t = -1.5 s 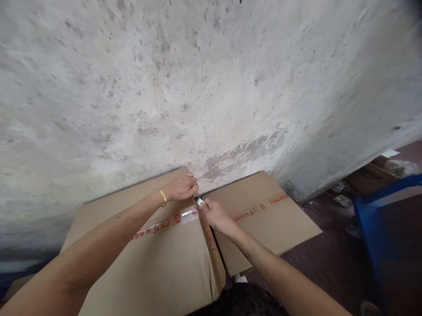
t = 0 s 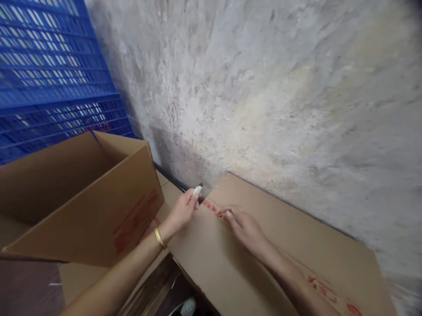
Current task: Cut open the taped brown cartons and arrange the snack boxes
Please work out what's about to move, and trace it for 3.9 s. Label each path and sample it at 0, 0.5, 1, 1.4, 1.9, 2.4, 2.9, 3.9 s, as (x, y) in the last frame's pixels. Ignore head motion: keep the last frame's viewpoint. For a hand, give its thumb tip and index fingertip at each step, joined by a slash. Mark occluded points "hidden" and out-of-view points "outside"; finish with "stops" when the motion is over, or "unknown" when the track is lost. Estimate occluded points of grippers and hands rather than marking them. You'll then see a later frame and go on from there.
pale green utility knife: (196, 192) (203, 192) (205, 194) (202, 199) (185, 214) (230, 199) (241, 211) (234, 215)
left hand: (200, 193)/(203, 200) (201, 194)/(200, 198) (204, 194)/(204, 197) (202, 199)/(201, 204) (185, 217)/(182, 222) (219, 201)/(222, 207) (204, 215)/(201, 210) (199, 203)/(201, 211)
right hand: (224, 212)/(218, 217) (220, 194)/(215, 196) (214, 192)/(217, 193) (209, 193)/(216, 196) (211, 193)/(217, 200) (221, 193)/(215, 199) (241, 211)/(241, 225) (237, 218)/(239, 222)

